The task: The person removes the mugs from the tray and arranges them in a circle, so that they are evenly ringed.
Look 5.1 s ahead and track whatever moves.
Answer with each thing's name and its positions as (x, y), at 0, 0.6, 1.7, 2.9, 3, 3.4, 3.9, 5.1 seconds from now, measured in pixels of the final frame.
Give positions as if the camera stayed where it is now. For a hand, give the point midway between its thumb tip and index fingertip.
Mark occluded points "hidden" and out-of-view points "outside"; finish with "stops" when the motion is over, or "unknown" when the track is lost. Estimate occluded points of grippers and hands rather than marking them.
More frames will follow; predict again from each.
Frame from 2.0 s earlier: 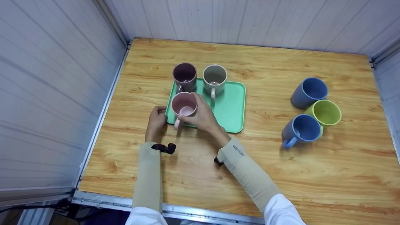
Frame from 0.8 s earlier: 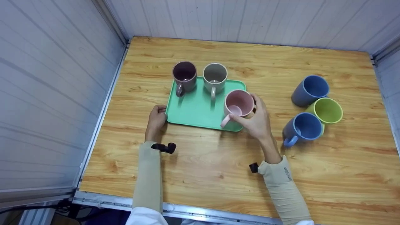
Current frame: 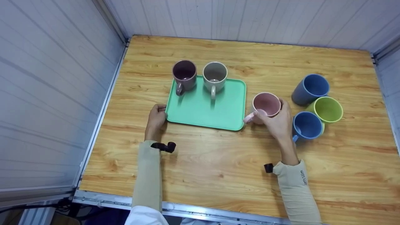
pink mug: (266, 107) (270, 109) (274, 114) (276, 119) (277, 119) (276, 119) (279, 116) (279, 116)
right hand: (265, 104) (270, 105) (274, 112) (277, 117) (277, 117) (278, 116) (284, 98) (231, 69)

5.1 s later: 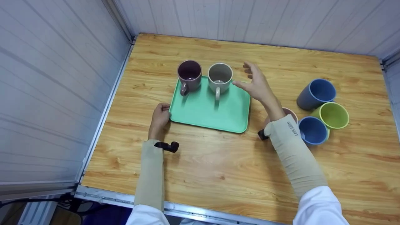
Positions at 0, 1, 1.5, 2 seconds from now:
beige mug: (220, 78) (220, 78) (220, 78) (231, 79)
right hand: (236, 71) (221, 72) (219, 72) (231, 72)

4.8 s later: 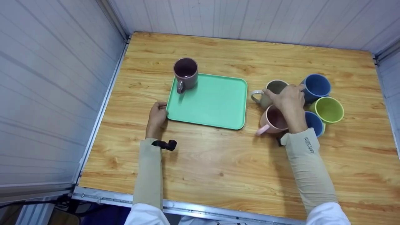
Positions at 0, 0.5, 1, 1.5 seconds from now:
right hand: (276, 89) (262, 80) (223, 71) (198, 67)

